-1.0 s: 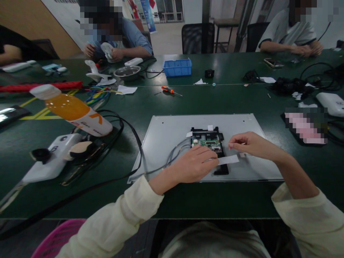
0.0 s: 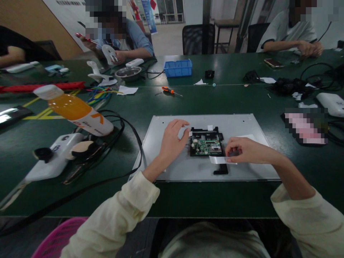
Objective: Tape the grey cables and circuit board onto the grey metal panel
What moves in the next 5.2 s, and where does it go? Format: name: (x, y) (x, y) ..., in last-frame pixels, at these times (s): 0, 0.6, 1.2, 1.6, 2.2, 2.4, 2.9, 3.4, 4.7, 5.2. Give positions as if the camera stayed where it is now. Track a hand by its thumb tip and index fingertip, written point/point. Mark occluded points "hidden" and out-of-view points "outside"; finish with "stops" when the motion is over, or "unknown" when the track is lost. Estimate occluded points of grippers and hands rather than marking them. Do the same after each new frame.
long white tape strip: (223, 160) (238, 130) (242, 129) (239, 127) (242, 126) (243, 126) stops
right hand: (228, 162)/(228, 159) (243, 134)/(244, 137) (249, 130)/(250, 128) (242, 125)/(240, 117) (234, 138)/(232, 127) (237, 134)/(240, 122) (214, 132)/(210, 124) (216, 127)/(211, 127) (221, 130)/(215, 130) (220, 130)/(214, 129)

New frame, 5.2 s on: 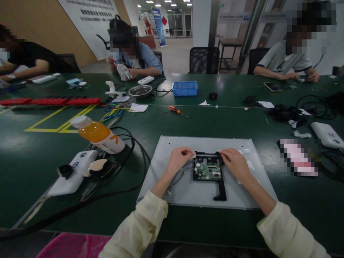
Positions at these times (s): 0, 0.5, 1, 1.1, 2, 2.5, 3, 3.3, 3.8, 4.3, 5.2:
left hand: (194, 153)/(193, 156) (196, 156)/(194, 156) (195, 156)/(192, 155) (195, 156)/(193, 157) (197, 156)/(195, 161) (197, 156)/(196, 161) (194, 149)/(193, 157) (200, 155)/(200, 151) (208, 169)/(208, 153) stops
right hand: (224, 156)/(218, 154) (224, 154)/(218, 153) (225, 153)/(221, 151) (225, 154)/(221, 152) (224, 153)/(219, 150) (222, 154)/(216, 150) (220, 153)/(215, 150) (217, 153)/(212, 152) (216, 155)/(210, 154) (224, 155)/(219, 151) (255, 153)/(253, 150)

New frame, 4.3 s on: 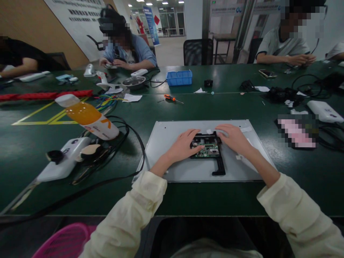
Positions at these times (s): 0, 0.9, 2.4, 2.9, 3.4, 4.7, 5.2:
long white tape strip: (245, 130) (243, 129) (229, 154) (228, 157) (228, 161) stops
left hand: (203, 147)/(202, 131) (203, 145)/(202, 131) (219, 162)/(224, 155) (219, 165)/(227, 162) (218, 166)/(226, 161) stops
right hand: (219, 133)/(214, 130) (251, 131)/(249, 129) (231, 155)/(227, 152) (233, 158)/(227, 157) (230, 155)/(227, 154) (227, 158)/(228, 163) (228, 162)/(226, 161)

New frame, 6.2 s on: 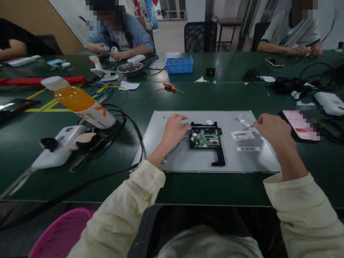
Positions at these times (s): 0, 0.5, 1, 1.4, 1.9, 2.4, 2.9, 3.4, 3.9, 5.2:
small white tape piece: (189, 128) (189, 127) (179, 125) (179, 125) (178, 124) (178, 126) (178, 126) (178, 126) (177, 123) (184, 127)
small white tape piece: (210, 123) (210, 123) (209, 123) (212, 119) (225, 122) stops
left hand: (186, 124)/(189, 120) (190, 127)/(189, 126) (179, 123)/(180, 124) (179, 125)/(180, 125) (180, 123)/(182, 119) (202, 135)/(203, 120) (203, 140)/(205, 123) (202, 140)/(204, 124) (182, 123)/(185, 118) (184, 127)/(186, 127)
right hand: (255, 122)/(257, 122) (219, 127)/(214, 120) (210, 125)/(207, 125) (213, 120)/(211, 121) (228, 123)/(225, 124) (227, 126)/(224, 123) (217, 125)/(212, 119) (207, 143)/(204, 123) stops

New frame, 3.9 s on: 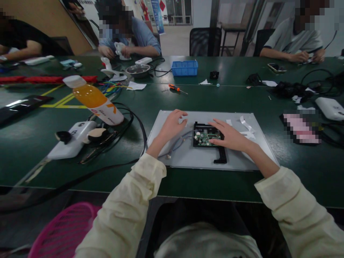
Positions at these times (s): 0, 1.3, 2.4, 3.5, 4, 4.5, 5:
small white tape piece: (182, 121) (189, 126) (193, 127) (193, 127) hidden hidden hidden
small white tape piece: (229, 122) (229, 122) (229, 122) (229, 122) (229, 121) (214, 121) (212, 123)
left hand: (187, 121)/(189, 117) (188, 125)/(190, 126) (193, 128)/(195, 127) (191, 124)/(193, 123) (204, 135)/(204, 116) (205, 141)/(204, 119) (205, 141)/(204, 118)
right hand: (211, 142)/(208, 123) (211, 142)/(208, 122) (210, 142)/(208, 123) (228, 125)/(226, 117) (231, 124)/(229, 124) (217, 122)/(213, 122) (215, 125)/(211, 125)

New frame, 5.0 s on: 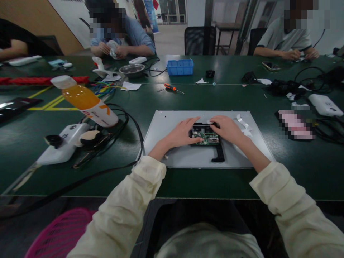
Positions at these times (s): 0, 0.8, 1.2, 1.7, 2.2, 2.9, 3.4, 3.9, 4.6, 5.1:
long white tape strip: (242, 121) (241, 121) (240, 136) (233, 144) (228, 150) (225, 151) (217, 151) (210, 150) (211, 150) (216, 149)
left hand: (202, 140)/(201, 118) (202, 140)/(201, 118) (202, 140)/(201, 118) (199, 129)/(201, 111) (221, 168)/(226, 152) (226, 171)/(228, 155) (224, 172)/(226, 153) (223, 175)/(223, 153) stops
right hand: (212, 124)/(208, 124) (241, 121)/(236, 119) (242, 125)/(238, 123) (245, 136)/(243, 133) (233, 147)/(230, 144) (230, 157)/(225, 146) (225, 164)/(220, 150) stops

